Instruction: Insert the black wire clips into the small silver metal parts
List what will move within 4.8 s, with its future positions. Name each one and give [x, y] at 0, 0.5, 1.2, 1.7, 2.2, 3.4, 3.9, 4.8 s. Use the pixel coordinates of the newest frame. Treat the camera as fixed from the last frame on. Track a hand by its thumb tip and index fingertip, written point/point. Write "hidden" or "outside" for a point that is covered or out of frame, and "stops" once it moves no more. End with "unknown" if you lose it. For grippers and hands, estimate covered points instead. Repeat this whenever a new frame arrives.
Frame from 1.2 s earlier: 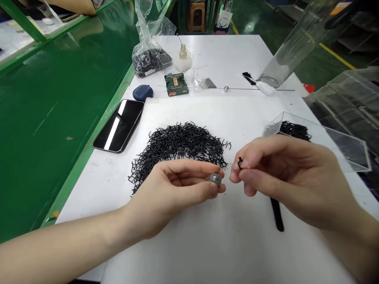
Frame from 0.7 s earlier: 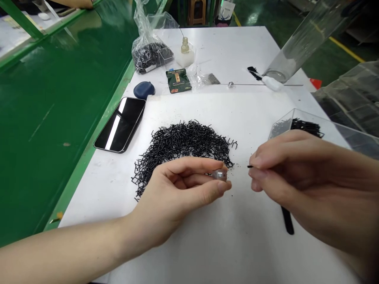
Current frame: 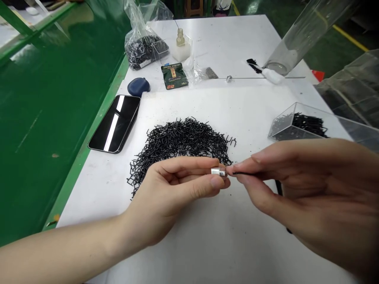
small silver metal part: [219, 172] [219, 171] [220, 175] [222, 181] [220, 185] [223, 183] [225, 201] [230, 234]
black wire clip: [242, 174] [238, 174] [238, 175] [240, 183] [238, 184] [239, 178] [253, 156] [250, 163]
left hand: [231, 177]/[221, 163] [228, 180]/[221, 164] [228, 180]/[221, 168] [236, 189]/[222, 176] [235, 191]/[223, 180] [240, 192]/[220, 179] [240, 233]/[248, 239] [229, 200]/[260, 180]
right hand: [240, 175]/[248, 162] [238, 178]/[253, 160] [237, 178]/[251, 171] [242, 179]/[250, 178] [241, 181]/[250, 183] [232, 174]/[255, 161] [243, 161]/[274, 134] [244, 165]/[265, 157]

